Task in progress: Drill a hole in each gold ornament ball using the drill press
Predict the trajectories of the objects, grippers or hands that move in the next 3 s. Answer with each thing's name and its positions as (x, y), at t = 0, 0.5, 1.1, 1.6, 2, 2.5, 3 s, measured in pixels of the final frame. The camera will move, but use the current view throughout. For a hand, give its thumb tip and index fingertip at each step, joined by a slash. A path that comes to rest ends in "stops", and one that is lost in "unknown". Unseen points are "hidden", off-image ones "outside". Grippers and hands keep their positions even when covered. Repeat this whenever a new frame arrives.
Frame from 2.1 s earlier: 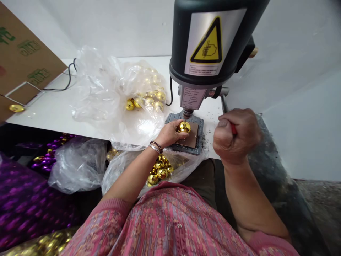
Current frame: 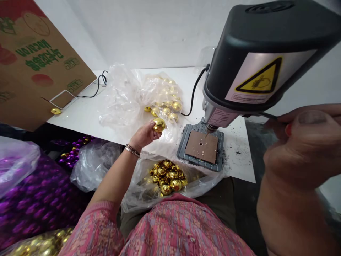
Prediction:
drill press feed lever with red grip: (277, 119) (285, 88) (287, 84) (281, 109) (276, 131) (260, 136) (264, 130)
gold ornament ball: (159, 126) (186, 137) (196, 137) (202, 140) stops
left hand: (159, 120)/(160, 122) (192, 146)/(189, 131) (203, 141)/(200, 132) (204, 148)/(205, 133) (205, 148)/(206, 135) stops
right hand: (293, 118)/(276, 128) (324, 35)/(307, 64) outside/(332, 49) unknown

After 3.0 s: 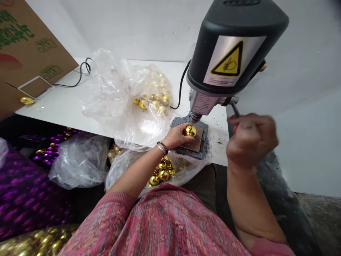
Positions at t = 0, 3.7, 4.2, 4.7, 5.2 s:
gold ornament ball: hidden (132, 121) (132, 121) (144, 127) (167, 132)
left hand: (192, 138)/(193, 128) (110, 113)/(111, 115) (129, 123)/(130, 117) (151, 137)/(146, 126) (160, 129)/(166, 127)

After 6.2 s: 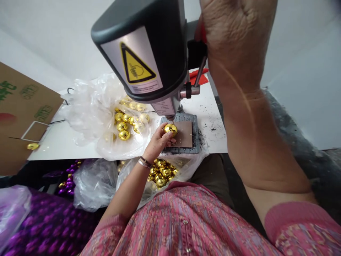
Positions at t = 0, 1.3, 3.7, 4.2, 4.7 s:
drill press feed lever with red grip: (202, 64) (202, 113) hidden hidden (201, 91)
gold ornament ball: (137, 128) (137, 128) (168, 133) (176, 130) (179, 129)
left hand: (174, 131)/(170, 122) (182, 136)/(180, 125) (169, 132)/(167, 125) (179, 134)/(175, 123) (182, 136)/(180, 126)
right hand: outside/(209, 26) (200, 122)/(197, 126) unknown

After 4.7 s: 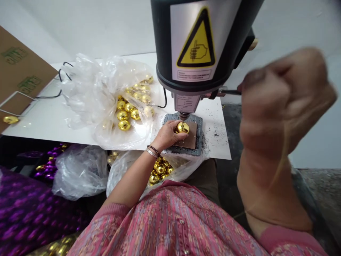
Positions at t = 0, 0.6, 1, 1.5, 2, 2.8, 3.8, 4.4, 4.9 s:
drill press feed lever with red grip: (238, 92) (223, 117) (227, 104) hidden hidden (236, 97) (228, 118) (218, 117) (238, 94)
gold ornament ball: (183, 129) (183, 129) (184, 129) (153, 185) hidden hidden hidden hidden hidden
gold ornament ball: (124, 125) (124, 125) (124, 125) (124, 125) (133, 125) (176, 127) (183, 129) (183, 129) (170, 153)
left hand: (185, 135)/(184, 126) (185, 135)/(185, 127) (186, 135)/(185, 128) (136, 133)/(136, 127) (137, 130)/(134, 120) (180, 131)/(178, 124) (186, 136)/(185, 123) (185, 135)/(185, 126) (173, 163)/(175, 149)
right hand: (247, 68)/(245, 92) (215, 130)/(213, 126) (241, 111)/(228, 112) unknown

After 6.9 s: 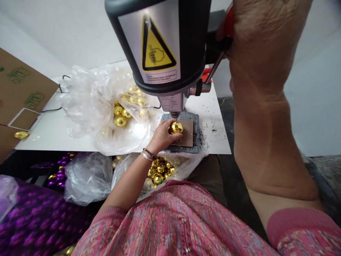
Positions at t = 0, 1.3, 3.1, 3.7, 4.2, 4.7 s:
drill press feed lever with red grip: (218, 60) (209, 110) hidden (218, 58) (219, 59) (212, 104)
gold ornament ball: (120, 122) (120, 122) (160, 129) (177, 127) stops
left hand: (180, 135)/(177, 122) (182, 135)/(181, 122) (163, 131)/(164, 126) (180, 133)/(176, 122) (180, 135)/(179, 121) (181, 135)/(181, 123)
right hand: outside (204, 127)/(199, 125) unknown

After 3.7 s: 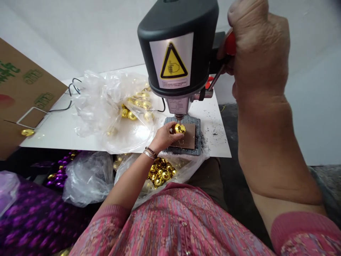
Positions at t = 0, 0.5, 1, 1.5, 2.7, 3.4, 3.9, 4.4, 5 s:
drill press feed lever with red grip: (220, 70) (221, 71) (215, 108) (211, 117) (216, 97) (219, 88) (220, 69) (220, 69) (215, 111)
gold ornament ball: hidden hidden hidden hidden hidden (164, 133) (175, 129) (180, 132) (182, 131)
left hand: (182, 135)/(179, 125) (183, 137)/(182, 124) (183, 138)/(183, 126) (183, 137)/(184, 128) (152, 116)/(150, 116) (167, 137)/(163, 127) (179, 134)/(176, 126) (182, 139)/(181, 125) (185, 139)/(182, 125)
right hand: (238, 2)/(226, 34) (237, 4)/(226, 33) (212, 115)/(210, 122) (204, 127)/(202, 128) (224, 81)/(217, 100) (231, 45)/(226, 81) outside/(230, 40) outside/(229, 41) (211, 117)/(212, 118)

